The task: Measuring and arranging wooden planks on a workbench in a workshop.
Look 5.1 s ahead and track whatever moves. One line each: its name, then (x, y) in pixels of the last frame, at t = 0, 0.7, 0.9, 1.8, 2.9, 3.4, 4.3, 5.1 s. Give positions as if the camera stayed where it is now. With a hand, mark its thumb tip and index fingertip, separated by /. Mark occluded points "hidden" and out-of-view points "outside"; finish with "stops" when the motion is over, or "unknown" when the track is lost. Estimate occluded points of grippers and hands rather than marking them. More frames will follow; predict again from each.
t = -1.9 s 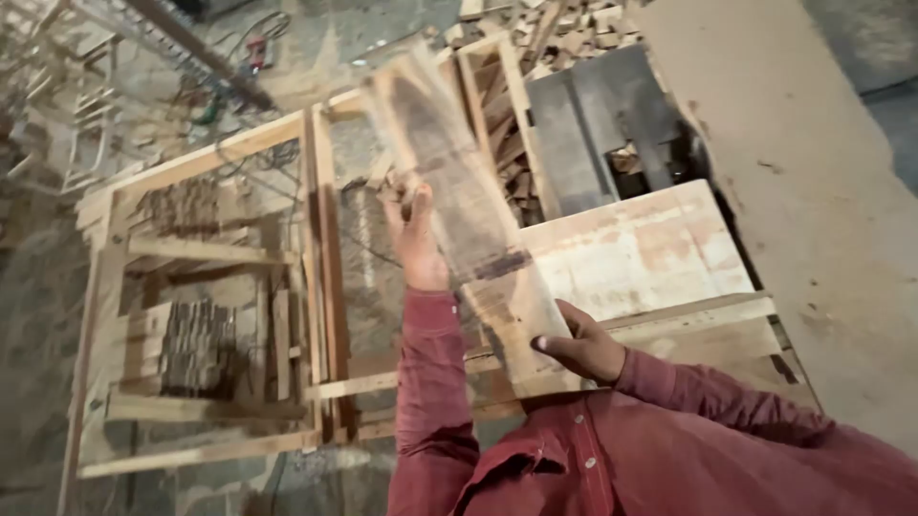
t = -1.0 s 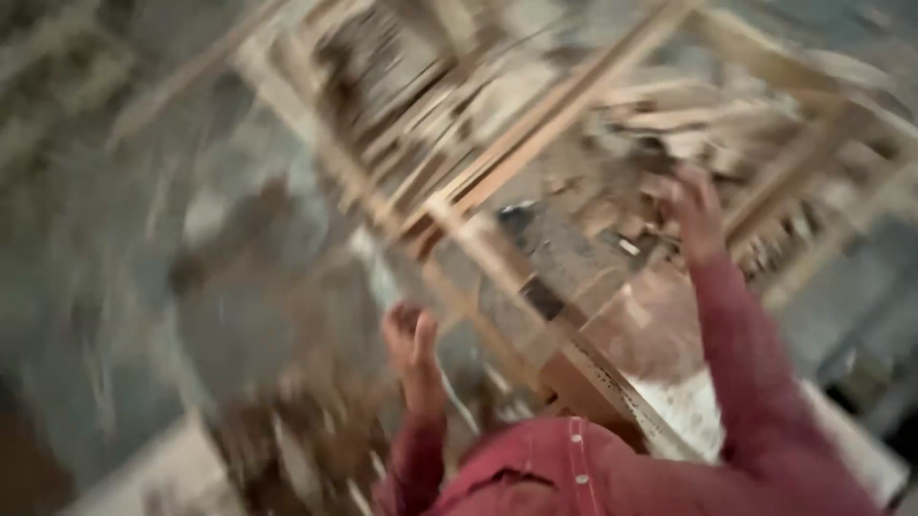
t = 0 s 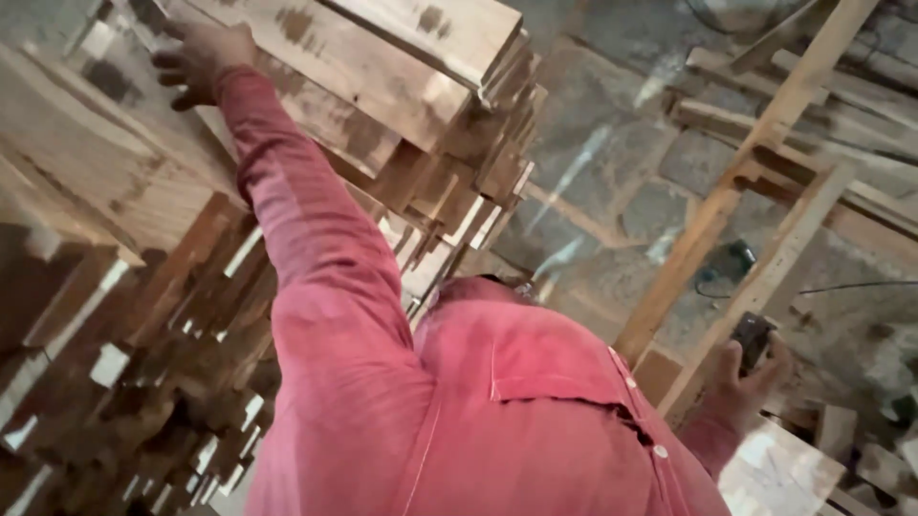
narrow plank with a dark end: hidden (65, 129) (155, 136) (706, 181) (724, 281) (711, 305) (716, 328) (702, 327)
hinged wooden stop block: (750, 338) (684, 280) (701, 293) (676, 131) (724, 154) (720, 159) (715, 155) (711, 173)
right hand: (735, 344)/(772, 336) (668, 289)/(700, 267) (687, 304)/(717, 286) (652, 305)/(663, 297) (705, 295)/(744, 307) (706, 308)/(729, 320) (723, 328)/(746, 346) (694, 327)/(717, 346)

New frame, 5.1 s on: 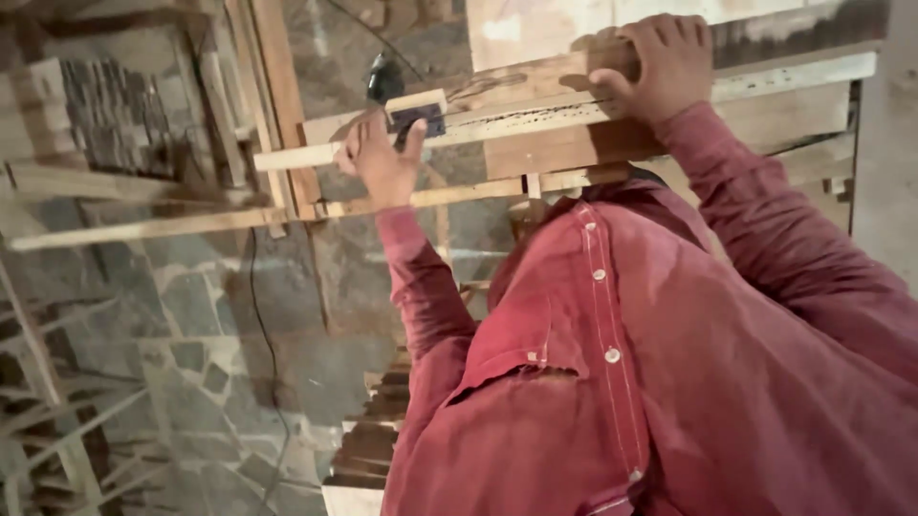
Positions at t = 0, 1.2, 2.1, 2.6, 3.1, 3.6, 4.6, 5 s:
narrow plank with a dark end: (602, 69) hidden (603, 59) (597, 51) (611, 52) (620, 53) (659, 51) (653, 54)
wooden saw sled with fence: (588, 93) (588, 93) (588, 93) (588, 93) outside outside outside outside
left hand: (416, 125)/(374, 109) (400, 137)/(397, 100) (476, 113)/(433, 40) (586, 118)/(552, 31) (602, 126)/(576, 34) (595, 127)/(562, 44) (626, 121)/(585, 36) (622, 132)/(584, 50)

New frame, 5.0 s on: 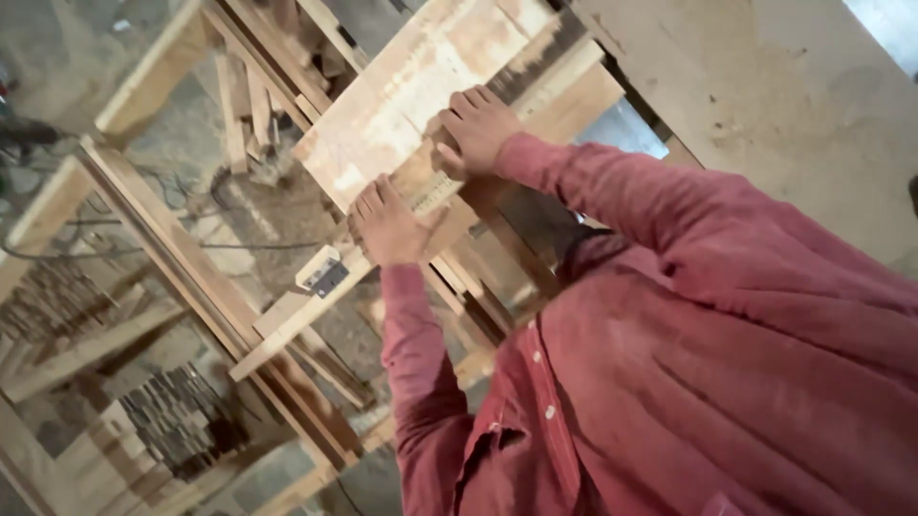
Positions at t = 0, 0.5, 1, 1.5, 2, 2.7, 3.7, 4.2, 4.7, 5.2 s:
narrow plank with a dark end: (427, 155) (442, 175) (430, 124) (352, 135) (429, 176) (474, 164) (454, 161) (451, 149) (437, 174) (463, 196)
wooden saw sled with fence: (423, 107) (437, 126) (419, 147) (419, 147) (419, 147) (419, 147) (433, 126) (429, 114) (419, 134) (413, 173)
hinged wooden stop block: (323, 272) (323, 272) (323, 272) (323, 272) (324, 297) (318, 278) (321, 307) stops
left hand: (446, 209)/(382, 176) (422, 211)/(391, 183) (401, 212)/(366, 165) (413, 220)/(358, 189) (344, 293)/(294, 297) (311, 265)/(285, 264) (454, 208)/(402, 176) (454, 200)/(400, 169) (452, 222)/(393, 187) (441, 222)/(433, 197)
right hand: (443, 152)/(452, 123) (457, 171)/(454, 149) (407, 163)/(407, 138) (330, 116)/(317, 113) (411, 215)/(384, 177) (452, 182)/(461, 157) (441, 157)/(438, 146) (439, 149)/(439, 135) (427, 184)/(438, 158) (445, 230)/(448, 222)

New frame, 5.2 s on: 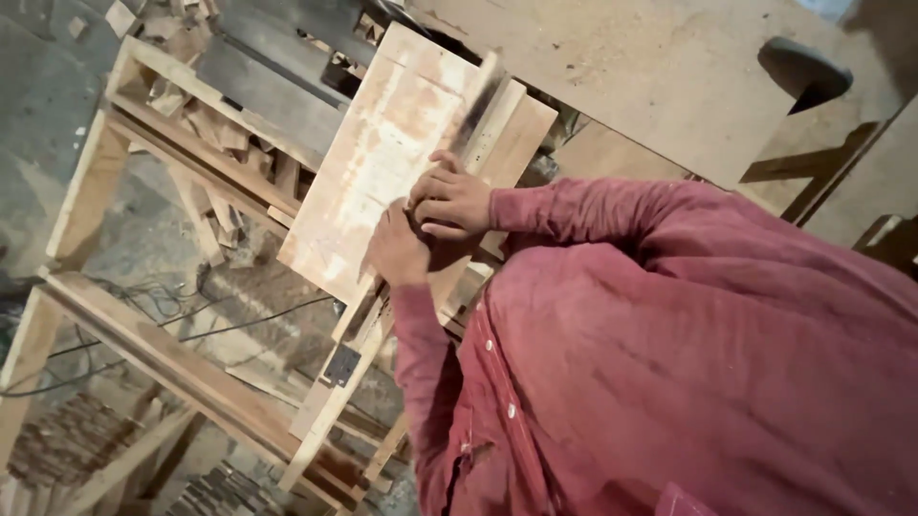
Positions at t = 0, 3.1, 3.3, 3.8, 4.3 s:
narrow plank with a dark end: (427, 186) hidden outside stops
left hand: (414, 220)/(398, 197) (298, 375)/(294, 380) (302, 484)/(300, 484) unknown

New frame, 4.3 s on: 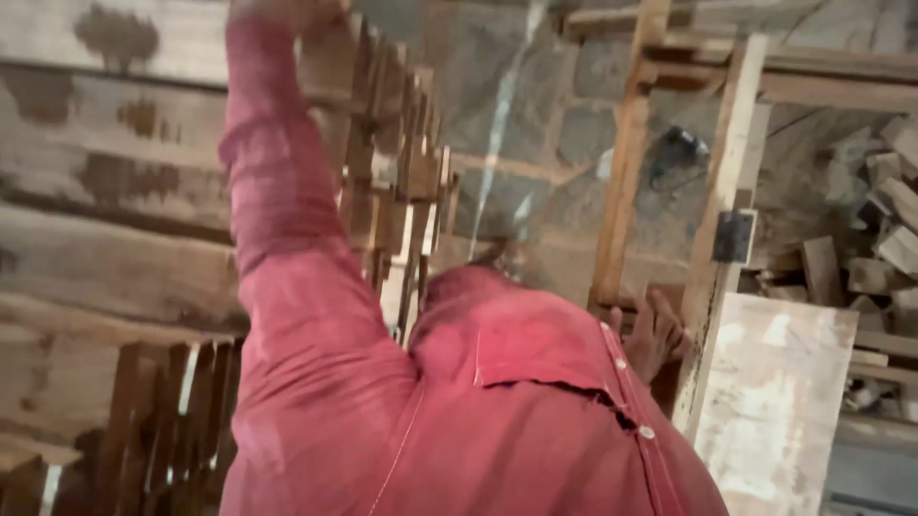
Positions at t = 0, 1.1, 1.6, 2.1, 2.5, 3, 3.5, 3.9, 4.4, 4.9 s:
wide plank with dark stains: (129, 36) hidden outside (819, 412) (866, 439) (881, 419) (829, 411) (807, 412) (813, 409) (823, 437)
hinged wooden stop block: (734, 236) (734, 236) (734, 236) (734, 236) (734, 236) (734, 236) (756, 247) (758, 240) (754, 207) (778, 219)
right hand: (615, 314)/(640, 300) (695, 386)/(711, 380) outside/(862, 504) outside outside/(840, 513) (808, 440)/(868, 460) (788, 389)/(844, 409) (803, 384)/(850, 410) (798, 392)/(855, 416) (823, 430)/(874, 470)

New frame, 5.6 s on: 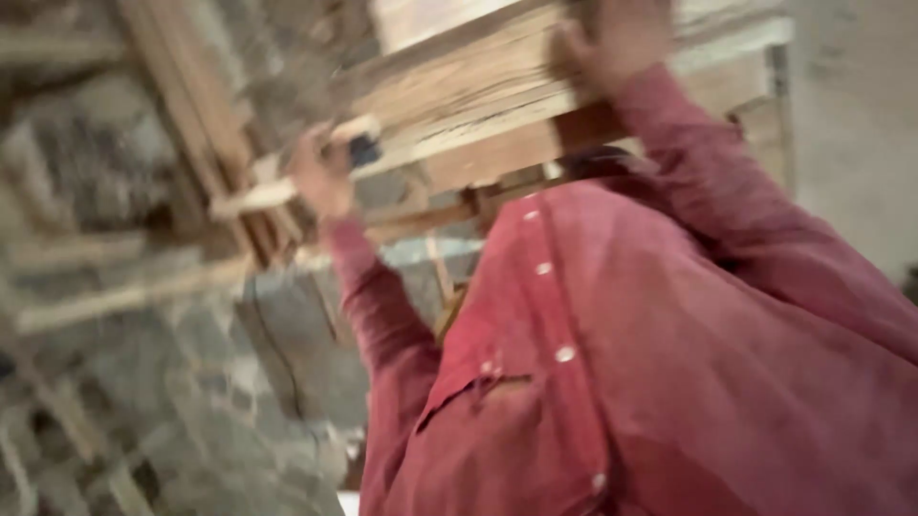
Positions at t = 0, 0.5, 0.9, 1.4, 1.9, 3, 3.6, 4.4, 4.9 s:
wide plank with dark stains: (552, 60) (509, 57) (514, 37) (506, 41) (536, 20) (539, 12) (527, 12) (551, 54) (571, 80)
wooden saw sled with fence: (531, 115) (531, 115) outside outside outside outside outside outside (593, 7)
left hand: (340, 131)/(327, 125) (500, 135)/(465, 38) (513, 133)/(492, 23) (503, 119)/(485, 25) (512, 124)/(490, 29) (516, 115)/(498, 20) (510, 106)/(495, 8) (551, 132)/(531, 39) (556, 97)/(544, 71)
right hand: (564, 26)/(601, 13) (533, 45)/(559, 16) (539, 35)/outside (536, 36)/outside (542, 39)/outside (541, 21)/outside (546, 17)/outside (594, 73)/(584, 39) (632, 117)/(620, 109)

